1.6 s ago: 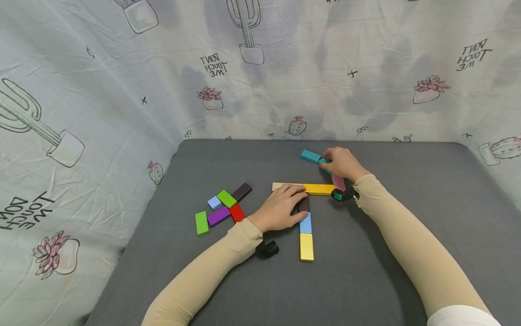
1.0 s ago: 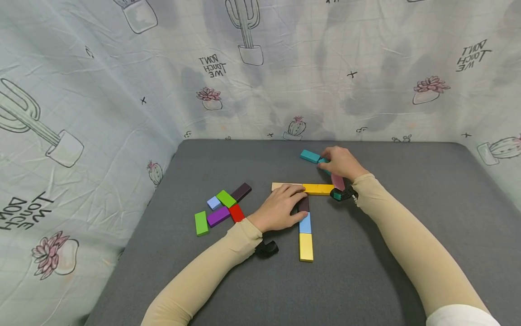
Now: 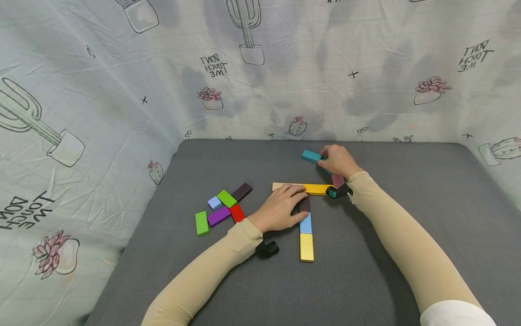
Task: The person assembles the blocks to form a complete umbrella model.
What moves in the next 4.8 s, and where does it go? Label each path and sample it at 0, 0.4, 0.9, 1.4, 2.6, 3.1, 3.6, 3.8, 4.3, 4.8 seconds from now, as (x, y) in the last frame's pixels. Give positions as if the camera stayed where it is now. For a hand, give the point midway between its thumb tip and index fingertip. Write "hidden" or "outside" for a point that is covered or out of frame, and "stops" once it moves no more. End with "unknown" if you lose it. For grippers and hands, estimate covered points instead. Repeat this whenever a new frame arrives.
green block: (226, 198) (226, 198) (226, 198) (226, 198) (226, 198) (226, 198) (227, 198) (228, 198) (227, 198) (246, 179)
right hand: (318, 158) (319, 155) (332, 150) (314, 193) (300, 212) stops

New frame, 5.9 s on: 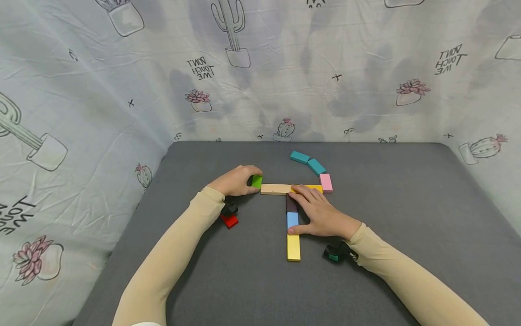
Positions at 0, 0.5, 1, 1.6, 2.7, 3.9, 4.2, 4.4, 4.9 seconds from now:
dark brown block: hidden hidden hidden hidden (234, 187) (264, 160) stops
left hand: (258, 184) (258, 184) (258, 183) (250, 177) (234, 186) (265, 159) (265, 160) stops

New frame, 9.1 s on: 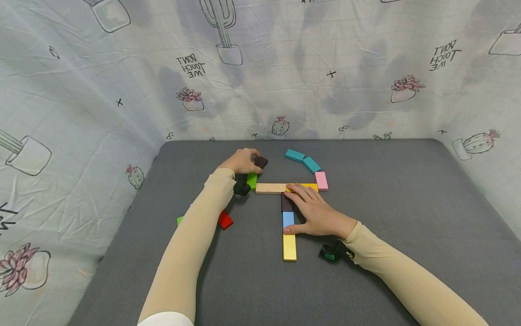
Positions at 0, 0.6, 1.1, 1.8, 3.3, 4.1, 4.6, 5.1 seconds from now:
purple block: hidden (203, 219) (203, 219) (203, 219) (203, 219) (224, 186) (257, 158) (274, 150)
left hand: (259, 164) (243, 152) (211, 168) (194, 206) (202, 224) (224, 187) (257, 159) (274, 151)

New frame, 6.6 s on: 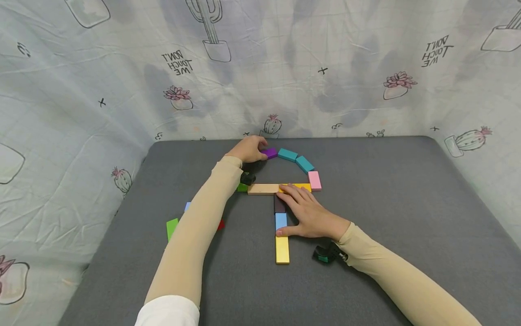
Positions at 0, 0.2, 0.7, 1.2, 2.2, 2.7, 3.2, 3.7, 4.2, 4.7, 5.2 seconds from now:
left hand: (265, 152) (258, 155) (258, 157) (258, 157) (250, 155) (238, 161) (215, 183) (182, 201) (204, 221) (210, 226) (219, 232)

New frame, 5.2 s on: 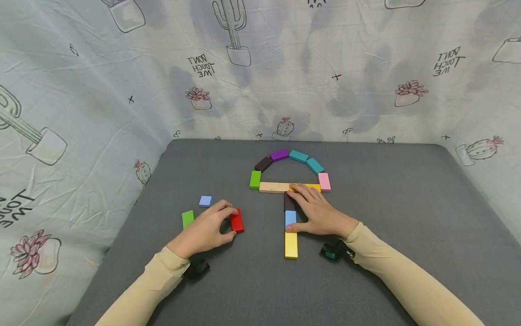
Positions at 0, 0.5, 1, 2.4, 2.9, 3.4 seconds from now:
red block: (237, 220) (257, 246) (264, 257) (283, 272) stops
left hand: (233, 225) (252, 250) (261, 264) (283, 276) stops

